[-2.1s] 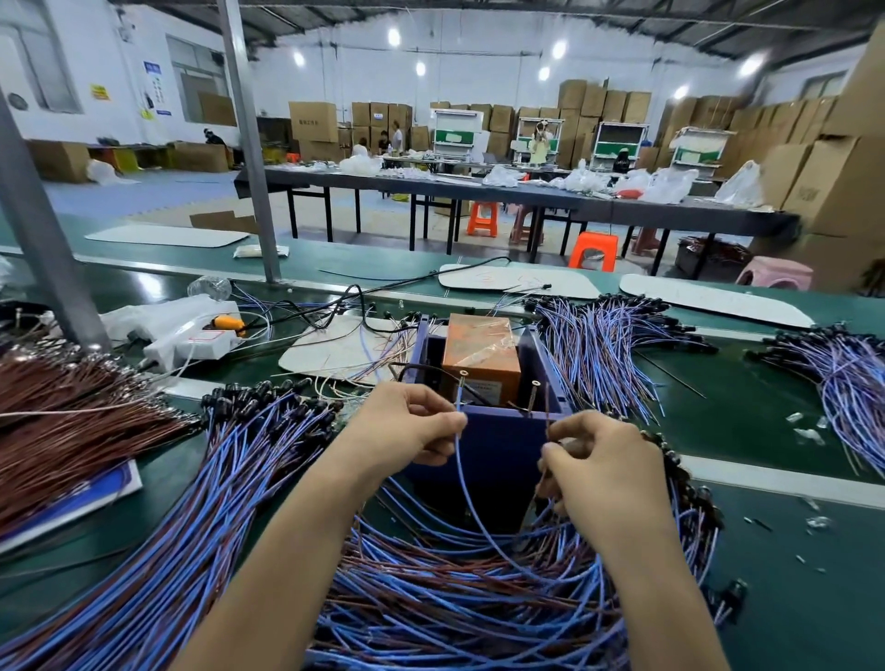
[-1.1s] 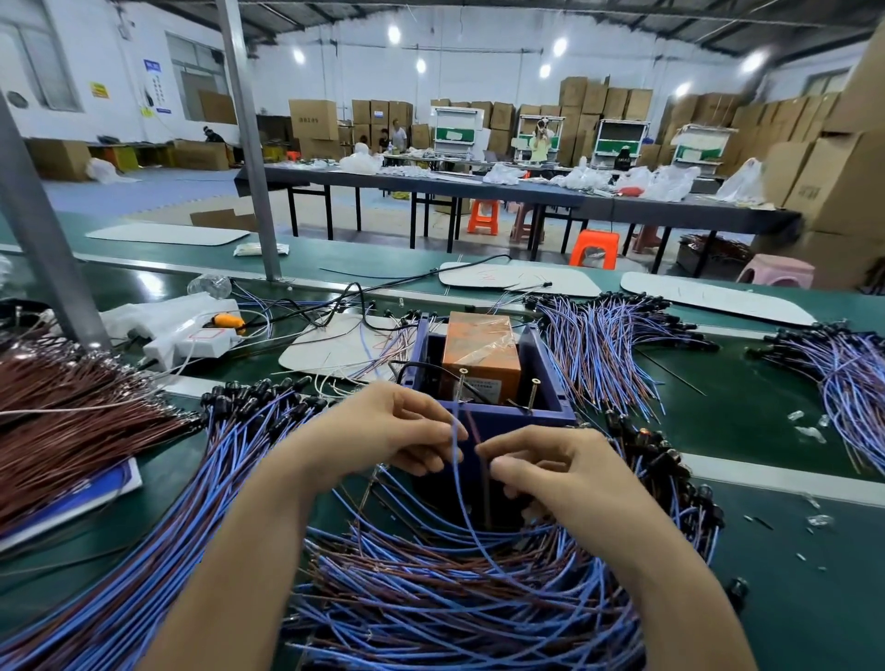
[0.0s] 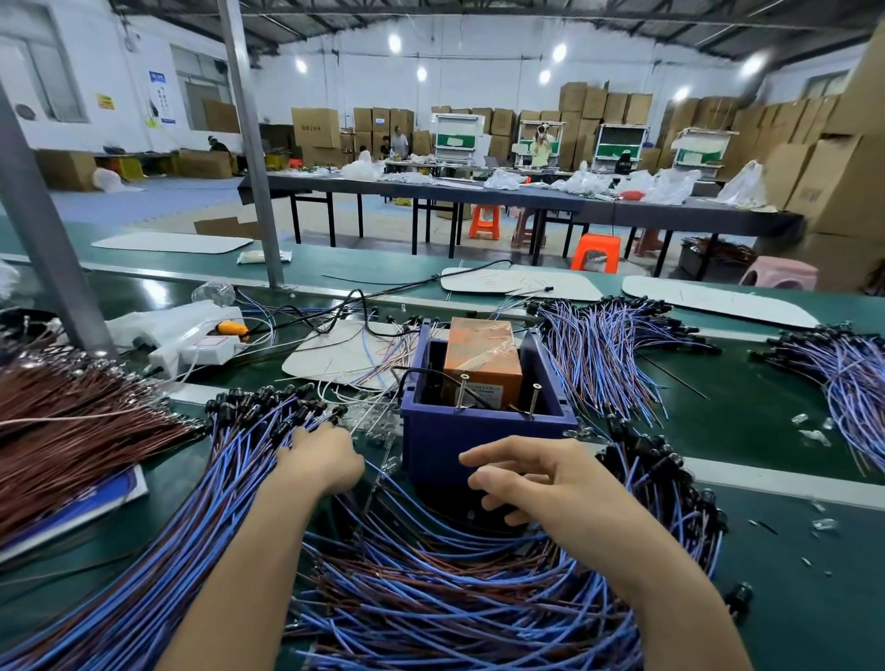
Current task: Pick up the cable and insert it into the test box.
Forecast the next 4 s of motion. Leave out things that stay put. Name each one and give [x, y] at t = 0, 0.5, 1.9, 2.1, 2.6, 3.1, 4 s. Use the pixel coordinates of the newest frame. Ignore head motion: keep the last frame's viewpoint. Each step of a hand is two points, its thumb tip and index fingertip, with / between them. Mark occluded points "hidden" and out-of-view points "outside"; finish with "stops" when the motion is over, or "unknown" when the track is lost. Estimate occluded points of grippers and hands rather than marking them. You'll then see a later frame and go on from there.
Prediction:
blue and brown cable with black socket: hidden hidden [562, 427] [555, 433] [545, 484] [536, 514] [539, 546]
left hand: [350, 451]/[336, 467] [362, 448]/[340, 477] [545, 469]/[576, 456] [464, 428]/[478, 449] [400, 381]/[400, 376] [467, 411]/[465, 406] [470, 427]/[468, 428]
right hand: [473, 468]/[454, 457] [472, 469]/[453, 464] [624, 395]/[642, 365] [670, 411]/[689, 372] [609, 448]/[602, 433] [502, 446]/[489, 424] [576, 444]/[558, 435]

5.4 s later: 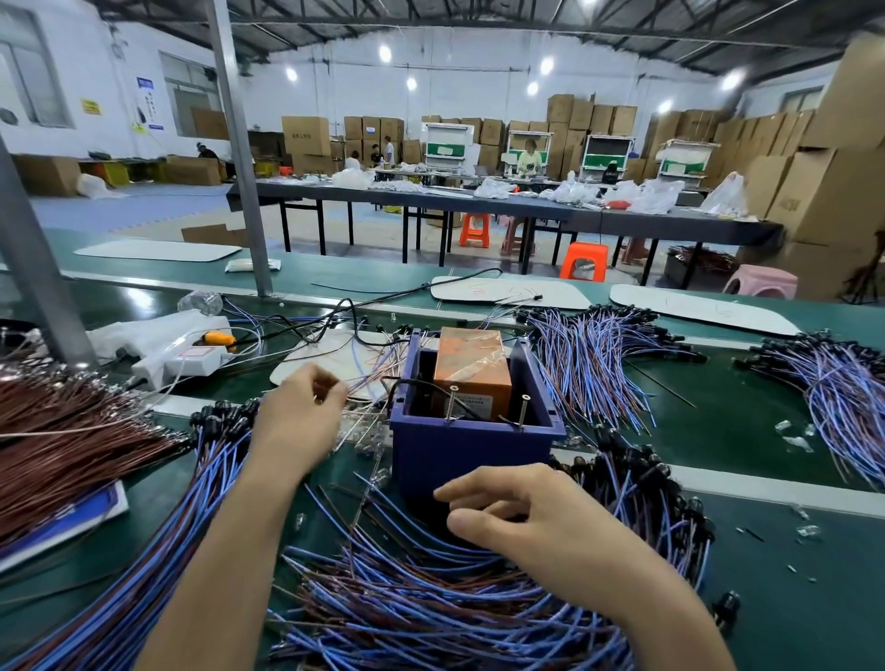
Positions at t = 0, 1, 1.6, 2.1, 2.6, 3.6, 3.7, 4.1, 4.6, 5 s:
blue and brown cable with black socket: hidden [395, 378] [550, 456] [539, 507] [494, 559] [462, 576] [452, 579] [448, 560] [453, 569] [475, 582]
left hand: [340, 380]/[339, 387] [387, 380]/[410, 345] [451, 446]/[458, 459] [452, 395]/[458, 389] [505, 405]/[508, 403] [469, 435]/[473, 450] [471, 435]/[472, 447] [450, 421]/[437, 430] [460, 410]/[461, 429] [452, 431]/[454, 455]
right hand: [444, 505]/[426, 490] [472, 435]/[446, 401] [646, 428]/[643, 399] [594, 438]/[571, 422] [500, 421]/[494, 418] [478, 432]/[476, 454] [473, 442]/[465, 452] [457, 448]/[448, 444] [496, 421]/[489, 430] [549, 429]/[532, 434]

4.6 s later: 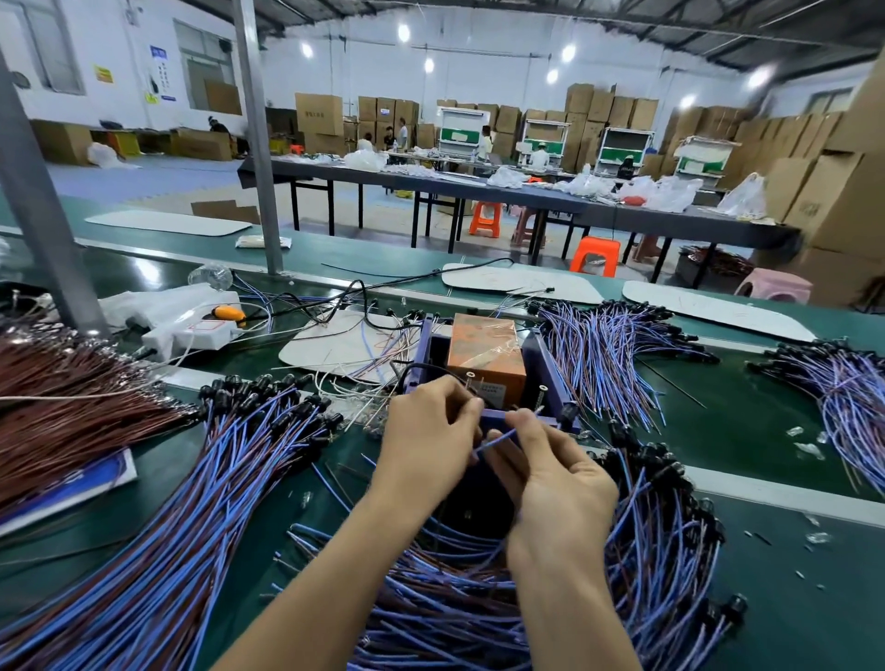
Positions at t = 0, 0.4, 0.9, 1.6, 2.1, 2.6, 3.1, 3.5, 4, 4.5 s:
blue and brown cable with black socket: [463, 556] [483, 570] [466, 575] [459, 556] [461, 560] [460, 567] [509, 580] [518, 594] [521, 595] [497, 604]
left hand: [476, 397]/[476, 417] [465, 418]/[466, 443] [474, 419]/[476, 442] [472, 374]/[486, 399] [475, 365]/[480, 389] [469, 355]/[478, 383] [466, 387]/[469, 413] [453, 400]/[457, 432] [452, 399]/[456, 428] [460, 407]/[467, 440]
right hand: [513, 410]/[507, 418] [566, 422]/[549, 425] [542, 435]/[530, 417] [685, 408]/[737, 374] [461, 461]/[477, 457] [455, 458]/[448, 447] [549, 433]/[536, 443] [556, 467]/[547, 488] [561, 469]/[546, 486] [518, 459]/[516, 459]

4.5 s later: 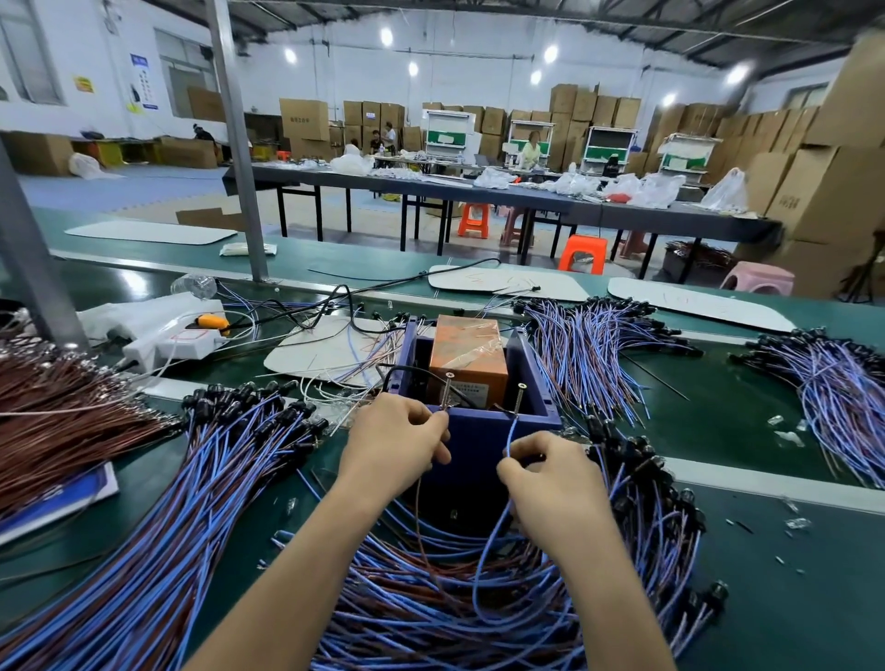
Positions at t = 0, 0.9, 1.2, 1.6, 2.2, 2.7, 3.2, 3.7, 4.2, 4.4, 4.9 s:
blue and brown cable with black socket: [480, 602] [454, 602] [458, 602] [466, 601] [467, 602] [422, 595] hidden hidden hidden hidden hidden
blue and brown cable with black socket: hidden hidden hidden hidden hidden hidden hidden [381, 369] [511, 400] [550, 455] [527, 538]
left hand: [442, 408]/[448, 441] [443, 417]/[453, 450] [441, 417]/[455, 442] [438, 420]/[452, 443] [434, 423]/[448, 450] [302, 395]/[325, 396] [286, 442]/[303, 428] [423, 363]/[438, 342] [459, 402]/[488, 381] [407, 434]/[414, 439] [451, 397]/[449, 388]
right hand: [499, 457]/[497, 457] [496, 454]/[479, 449] [507, 454]/[487, 448] [535, 433]/[502, 443] [524, 435]/[496, 443] [380, 478]/[374, 487] [363, 562]/[376, 489] [402, 431]/[379, 408] [630, 386]/[634, 350] [698, 425]/[731, 396] [546, 431]/[562, 402]

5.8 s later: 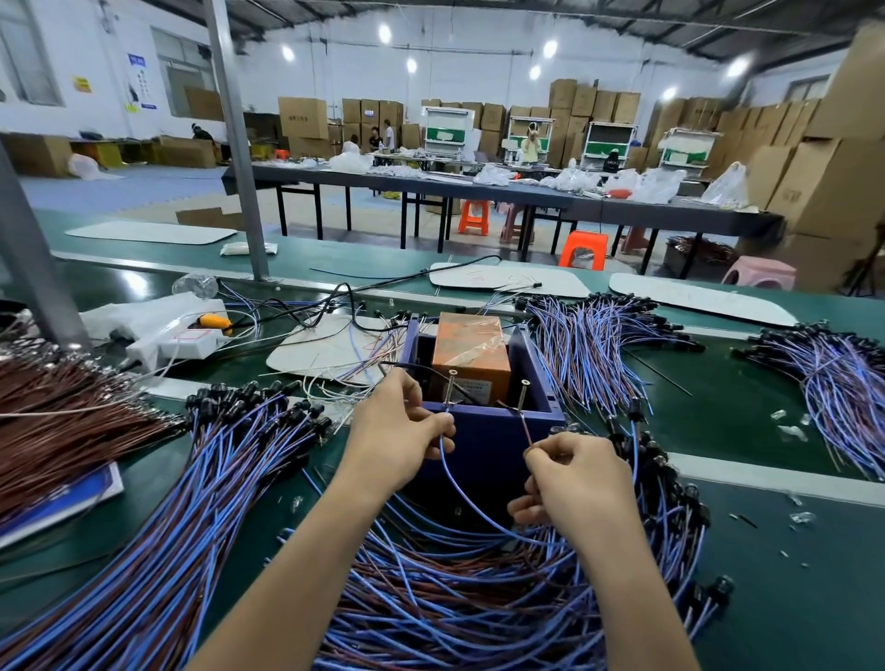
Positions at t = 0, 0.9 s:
left hand: [440, 421]/[416, 406] [405, 358]/[400, 350]
right hand: [533, 460]/[520, 465] [412, 546]/[379, 506]

